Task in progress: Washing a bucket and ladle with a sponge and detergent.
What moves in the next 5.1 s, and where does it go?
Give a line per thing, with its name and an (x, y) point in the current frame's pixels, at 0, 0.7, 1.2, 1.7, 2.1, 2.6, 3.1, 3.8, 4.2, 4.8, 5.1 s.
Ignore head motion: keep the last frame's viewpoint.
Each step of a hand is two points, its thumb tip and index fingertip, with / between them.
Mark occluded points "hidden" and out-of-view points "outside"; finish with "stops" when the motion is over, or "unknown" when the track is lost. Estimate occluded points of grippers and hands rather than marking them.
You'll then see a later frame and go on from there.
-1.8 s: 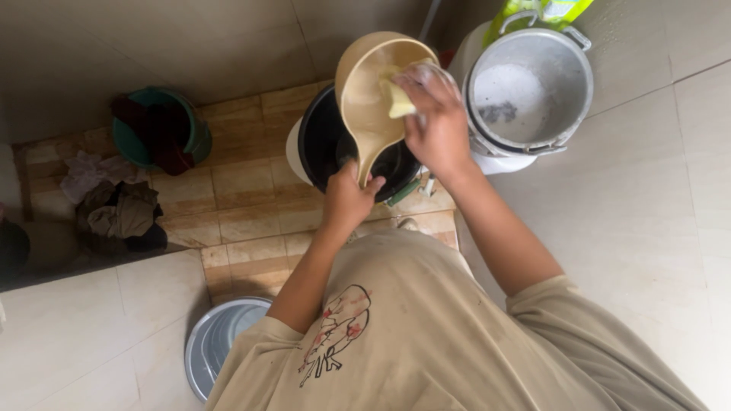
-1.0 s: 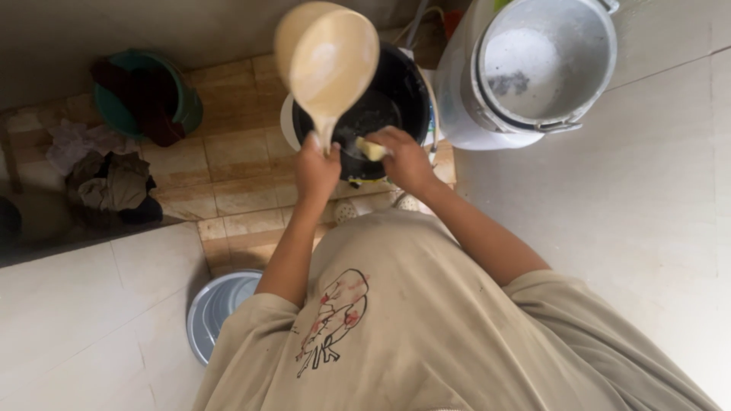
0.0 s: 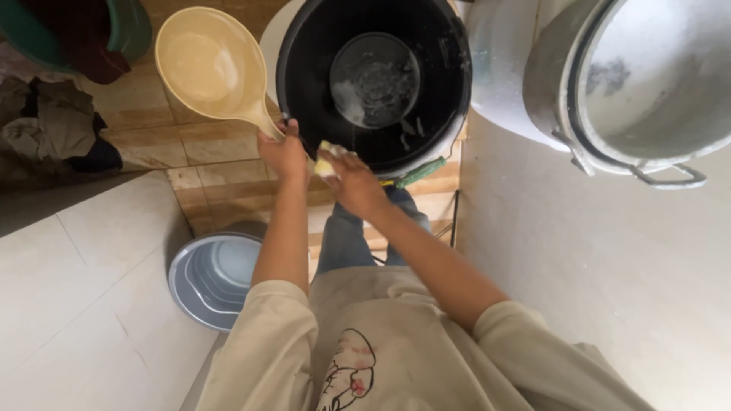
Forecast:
beige plastic ladle: (215, 69) (243, 60) (266, 51) (264, 55) (280, 58) (284, 61) (296, 52) (314, 61) (294, 59) stops
yellow sponge: (327, 160) (457, 27) (333, 5) (389, 166) (341, 85) (391, 184) (363, 66) (417, 66) (388, 158) (418, 172) (435, 135)
black plastic bucket: (372, 82) (369, 68) (390, 69) (387, 77) (397, 90) (399, 97) (408, 93) (406, 100) (400, 84) (404, 90) (403, 92)
left hand: (294, 120)/(281, 123) (309, 127)/(285, 114) (315, 119)/(302, 110) (318, 122)/(307, 117) (313, 114)/(313, 112) (325, 124)/(315, 114) (335, 133)/(321, 113) (335, 132)/(325, 118) (330, 126)/(321, 119) (332, 127)/(318, 132) (332, 128)/(320, 128)
right hand: (331, 180)/(325, 151) (452, 54)/(446, 34) (336, 28)/(334, 3) (386, 176)/(392, 169) (343, 88)/(346, 79) (395, 187)/(400, 184) (373, 88)/(363, 65) (421, 77)/(422, 67) (378, 157)/(383, 162) (417, 178)/(422, 178) (426, 147)/(430, 147)

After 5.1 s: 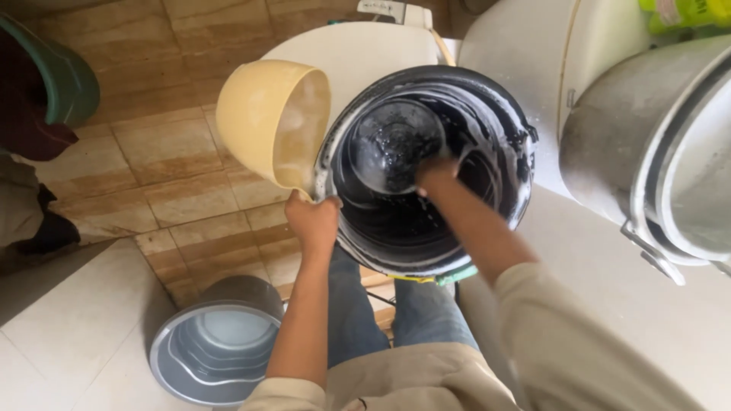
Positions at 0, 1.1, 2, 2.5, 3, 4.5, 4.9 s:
beige plastic ladle: (276, 126) (293, 122) (281, 117) (282, 118) (257, 117) (251, 127) (244, 121)
yellow sponge: (432, 171) (430, 112) (357, 141) (412, 103) (398, 204) (443, 54) (318, 172)
black plastic bucket: (427, 171) (413, 161) (417, 148) (417, 147) (405, 149) (408, 131) (426, 131)
left hand: (334, 198)/(320, 197) (332, 198)/(319, 207) (329, 194)/(315, 206) (330, 195)/(318, 203) (318, 189)/(301, 197) (323, 191)/(307, 198) (318, 184)/(310, 181)
right hand: (424, 186)/(426, 183) (413, 147)/(416, 131) (369, 165)/(366, 153) (392, 144)/(401, 110) (403, 214)/(408, 208) (384, 68)/(407, 52) (326, 168)/(319, 159)

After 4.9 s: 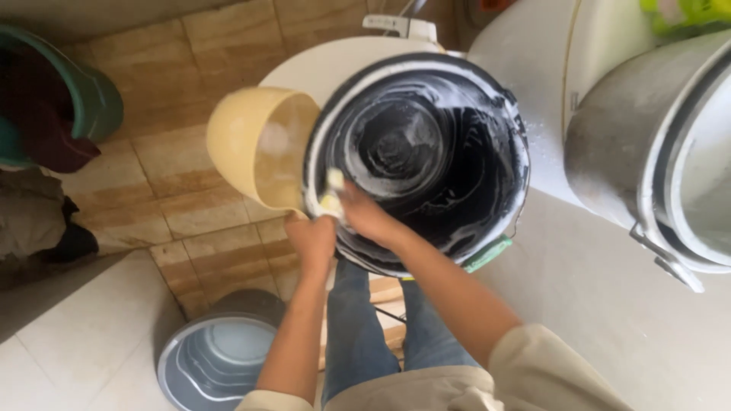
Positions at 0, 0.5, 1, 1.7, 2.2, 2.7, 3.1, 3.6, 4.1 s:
beige plastic ladle: (265, 148) (254, 133) (258, 151) (216, 179) (338, 182) (353, 177) (342, 185) stops
yellow sponge: (332, 196) (337, 204) (364, 251) outside (629, 119) stops
black plastic bucket: (417, 163) (430, 156) (481, 233) (511, 310) (434, 215) (352, 167) (347, 152) (340, 187) (344, 193)
cream spray nozzle with hose: hidden hidden hidden hidden hidden (459, 190) (440, 142) (438, 210) (509, 252)
left hand: (331, 208)/(323, 205) (324, 212)/(313, 209) (322, 216)/(306, 203) (277, 246)/(269, 237) (337, 256)/(316, 230) (325, 253)/(325, 231) (321, 260)/(338, 228) (321, 280)/(338, 248) (366, 265)/(369, 245)
right hand: (339, 193)/(333, 184) (351, 215)/(343, 207) (373, 269)/(374, 252) outside (461, 245)/(486, 219) (451, 194)/(457, 178) (430, 150)/(441, 138) (428, 201)/(439, 186) (500, 256)/(507, 215)

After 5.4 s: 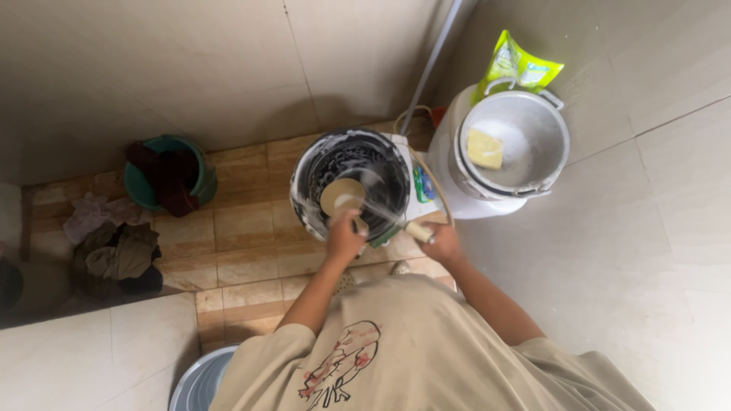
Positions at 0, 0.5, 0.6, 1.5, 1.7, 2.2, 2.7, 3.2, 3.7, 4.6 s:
black plastic bucket: (351, 188) (350, 182) (350, 182) (362, 182) (362, 182) (362, 182) (365, 182) (358, 181) (353, 186) (350, 184)
cream spray nozzle with hose: (419, 232) (431, 242) (438, 240) (421, 243) (421, 243) (421, 244) (437, 221) (447, 220) (445, 226) (439, 229)
left hand: (363, 232)/(358, 215) (330, 228)/(319, 223) (334, 231)/(324, 221) (355, 202)/(356, 193) (356, 207)/(366, 193) (358, 193)/(357, 184) (333, 233)/(329, 217) (342, 244)/(334, 226) (357, 256)/(344, 245) (365, 250)/(354, 246)
right hand: (414, 238)/(417, 227) (426, 245)/(430, 242) (428, 243)/(431, 241) (413, 248)/(419, 247) (413, 246)/(419, 247) (413, 246)/(419, 248) (427, 227)/(430, 221) (440, 225)/(440, 222) (437, 231)/(441, 229) (432, 232)/(438, 231)

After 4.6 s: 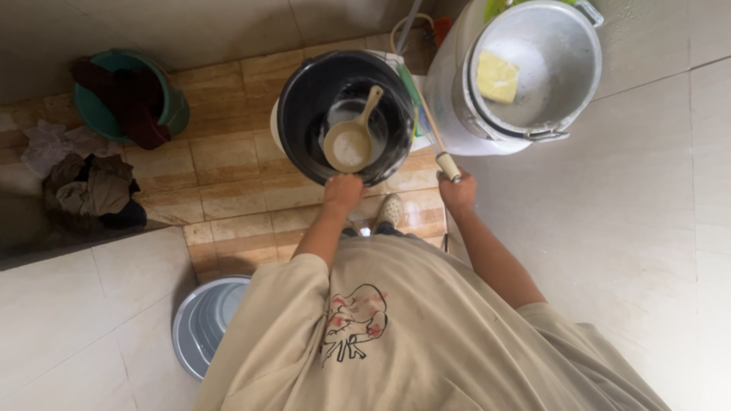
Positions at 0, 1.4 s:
left hand: (366, 192)/(354, 188) (340, 190)/(348, 183)

